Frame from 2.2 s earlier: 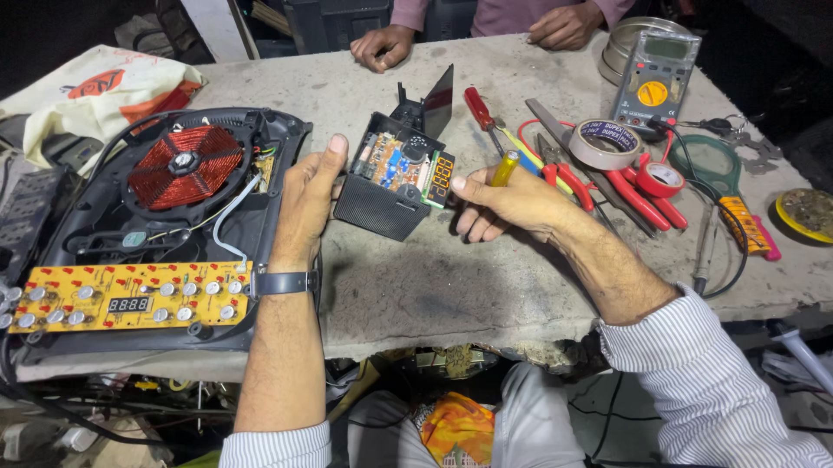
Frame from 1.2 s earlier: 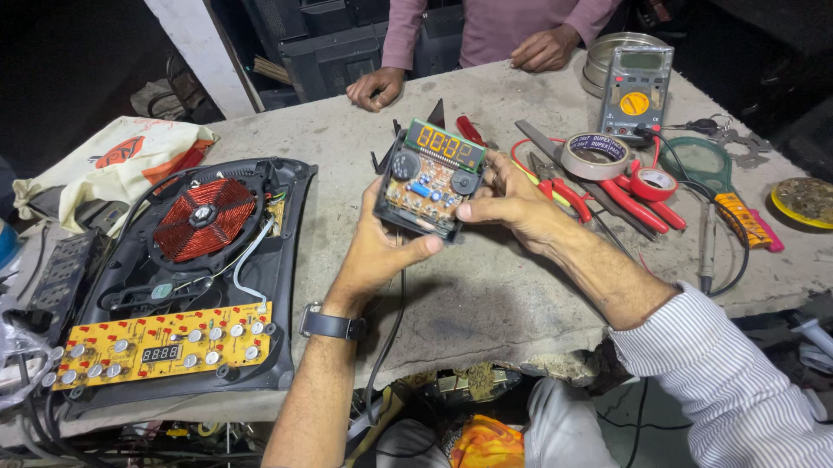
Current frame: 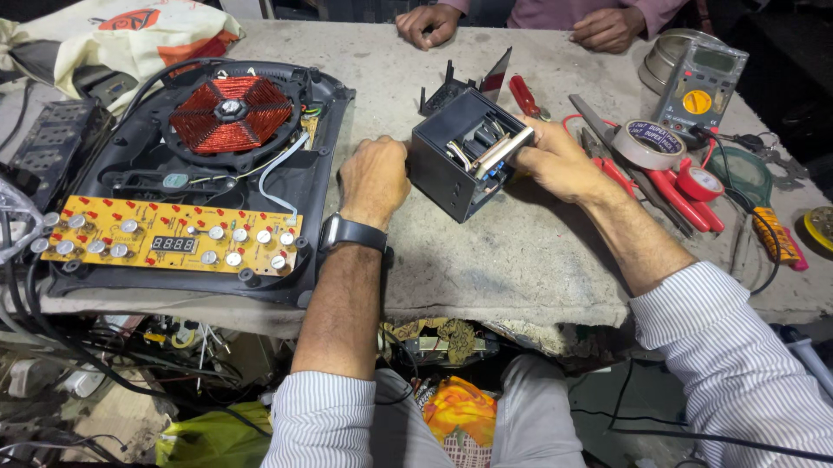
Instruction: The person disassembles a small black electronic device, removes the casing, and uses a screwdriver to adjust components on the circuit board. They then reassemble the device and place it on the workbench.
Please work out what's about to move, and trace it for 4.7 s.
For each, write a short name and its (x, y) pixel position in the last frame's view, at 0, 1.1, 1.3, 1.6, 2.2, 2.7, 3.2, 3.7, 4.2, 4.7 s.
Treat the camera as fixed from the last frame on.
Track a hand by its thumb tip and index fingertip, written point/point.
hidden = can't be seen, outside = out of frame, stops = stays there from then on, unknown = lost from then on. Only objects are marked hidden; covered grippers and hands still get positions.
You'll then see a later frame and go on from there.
black clock radio body with circuit board: (466, 153) (450, 141) (452, 139) (453, 137) (439, 128) (443, 131) (440, 130) (447, 102) (458, 130) (454, 150)
small yellow screwdriver: (518, 180) (518, 180) (518, 180) (518, 180) (525, 175) (532, 176) (535, 176) (546, 167) stops
left hand: (397, 165)/(406, 152) (413, 180)/(389, 104) (447, 211)/(383, 102) (452, 196)/(389, 94) (451, 142)/(402, 90) (444, 162)/(402, 91) (446, 183)/(400, 88) (446, 143)/(381, 84) (464, 172)/(415, 127) (458, 210)/(382, 108)
right hand: (494, 152)/(474, 131) (500, 169)/(497, 145) (498, 171)/(492, 153) (498, 173)/(491, 156) (498, 194)/(493, 174) (497, 201)/(492, 172) (498, 202)/(491, 172) (498, 178)/(500, 141) (498, 173)/(488, 112) (497, 101)/(539, 52)

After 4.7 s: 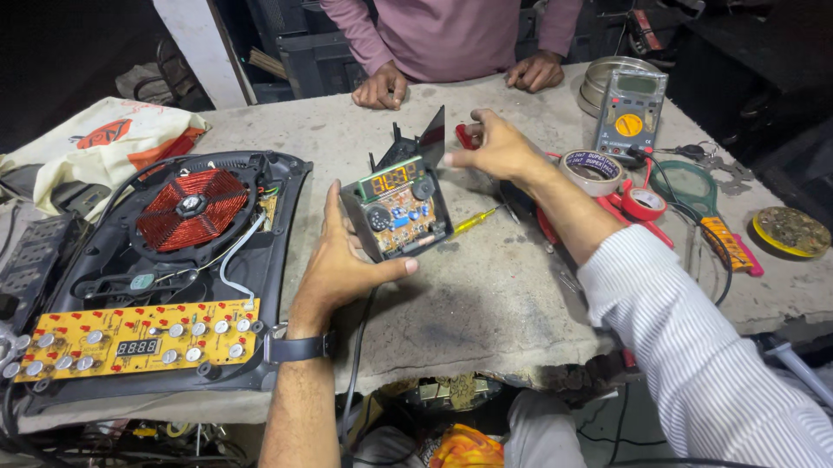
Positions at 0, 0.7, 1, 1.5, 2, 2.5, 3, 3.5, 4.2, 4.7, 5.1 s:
black clock radio body with circuit board: (398, 212) (382, 206) (381, 208) (384, 211) (385, 214) (397, 227) (396, 236) (406, 232) (414, 242) (410, 252) (403, 244)
black Sony casing cover: (419, 140) (456, 142) (442, 160) (450, 148) (452, 178) (449, 119) (444, 123) (449, 128) (410, 171) (400, 194) (378, 128)
left hand: (409, 268)/(327, 184) (393, 260)/(318, 188) (393, 260)/(319, 189) (394, 264)/(321, 189) (397, 270)/(324, 187) (399, 289)/(343, 179) (402, 265)/(349, 186) (398, 213)/(354, 193) (375, 209)/(344, 183) (394, 259)/(340, 191) (314, 144)/(333, 133)
right hand: (433, 160)/(469, 107) (499, 166)/(436, 106) (485, 174)/(425, 141) (471, 138)/(460, 118) (461, 149)/(448, 132) (491, 87)/(469, 78) (488, 90)/(472, 75) (492, 89)/(476, 75) (448, 130)/(432, 125) (431, 149)/(415, 147) (443, 148)/(453, 116)

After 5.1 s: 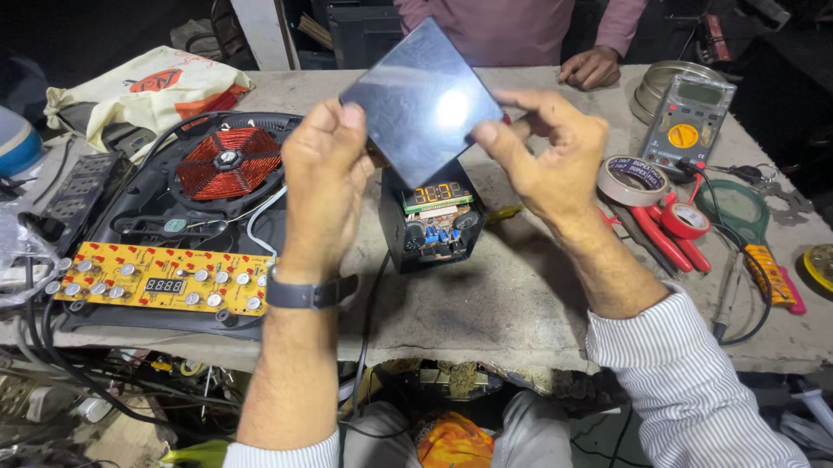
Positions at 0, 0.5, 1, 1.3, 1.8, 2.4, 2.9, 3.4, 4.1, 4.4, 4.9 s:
black clock radio body with circuit board: (433, 218) (433, 218) (405, 232) (402, 238) (428, 258) (426, 253) (419, 244) (409, 228) (400, 225) (398, 225) (394, 219)
black Sony casing cover: (420, 103) (461, 154) (449, 210) (459, 211) (448, 186) (436, 188) (428, 191) (423, 181) (425, 179) (423, 180) (427, 189)
left hand: (354, 110)/(375, 102) (443, 89)/(453, 103) (416, 288)/(374, 169) (418, 288)/(375, 170) (392, 218)/(401, 239) (482, 275)/(353, 200) (376, 241)/(381, 145) (374, 211)/(372, 136) (421, 235)/(387, 159) (425, 231)/(399, 162) (424, 243)/(402, 166)
right hand: (483, 132)/(498, 101) (464, 230)/(515, 109) (428, 273)/(503, 194) (429, 244)/(509, 181) (439, 187)/(483, 161) (486, 149)/(463, 177) (482, 204)/(477, 202) (439, 248)/(481, 141) (433, 233)/(480, 162) (434, 236)/(477, 163) (436, 259)/(472, 177)

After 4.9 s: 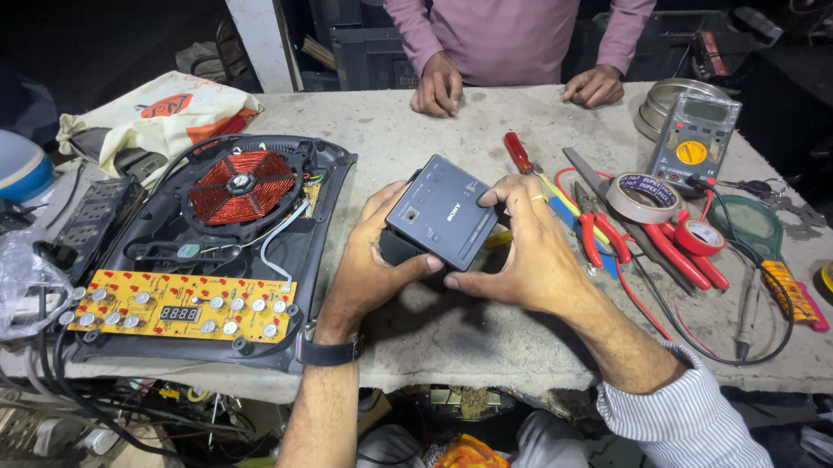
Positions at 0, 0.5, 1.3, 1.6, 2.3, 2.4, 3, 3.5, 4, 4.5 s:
right hand: (454, 282)/(489, 199) (452, 288)/(485, 203) (451, 290)/(482, 203) (449, 296)/(456, 199) (450, 298)/(450, 198) (450, 298)/(454, 194) (449, 299)/(451, 199) stops

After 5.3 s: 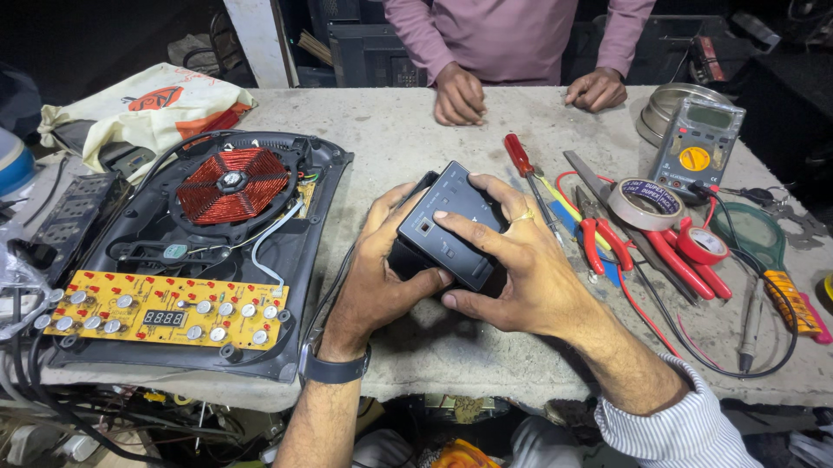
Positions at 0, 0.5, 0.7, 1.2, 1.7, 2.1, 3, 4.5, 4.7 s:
black clock radio body with circuit board: (414, 254) (414, 254) (414, 254) (414, 253) (416, 253) (417, 252) (419, 254) (420, 253) (434, 243)
black Sony casing cover: (453, 225) (453, 225) (453, 226) (452, 226) (452, 226) (453, 227) (455, 227) (456, 226) (484, 209)
left hand: (449, 280)/(433, 192) (447, 280)/(432, 191) (447, 279)/(432, 193) (449, 280)/(432, 191) (446, 281)/(433, 192) (451, 280)/(433, 192) (455, 281)/(437, 193) (454, 279)/(430, 188) (455, 273)/(418, 181)
right hand: (444, 310)/(437, 221) (446, 309)/(438, 220) (446, 309)/(438, 221) (449, 306)/(445, 206) (450, 305)/(446, 209) (449, 306)/(461, 193) (446, 306)/(479, 180) (447, 303)/(461, 194) (474, 277)/(503, 163)

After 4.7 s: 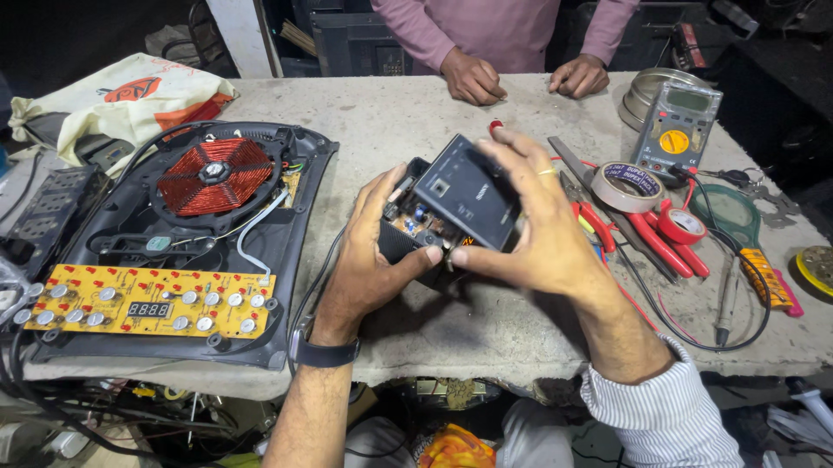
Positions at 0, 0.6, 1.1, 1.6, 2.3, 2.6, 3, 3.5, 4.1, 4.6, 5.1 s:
black clock radio body with circuit board: (419, 227) (429, 221) (438, 215) (436, 223) (437, 232) (434, 238) (440, 235) (440, 233) (438, 234) (441, 232) (434, 233)
black Sony casing cover: (469, 192) (532, 114) (504, 118) (452, 152) (457, 139) stops
left hand: (441, 256)/(402, 166) (443, 255)/(386, 154) (445, 256)/(398, 152) (453, 271)/(373, 157) (438, 281)/(394, 167) (439, 283)/(387, 165) (463, 295)/(391, 168) (449, 287)/(395, 167) (448, 291)/(395, 168) (445, 290)/(394, 168) (445, 286)/(401, 164)
right hand: (459, 260)/(485, 146) (512, 178)/(552, 69) (478, 159)/(525, 78) (432, 161)/(449, 113) (488, 197)/(478, 186) (450, 209)/(434, 204) (441, 214)/(435, 211) (434, 221)/(432, 215) (439, 232)/(429, 215) (439, 226)/(423, 200) (436, 239)/(428, 217)

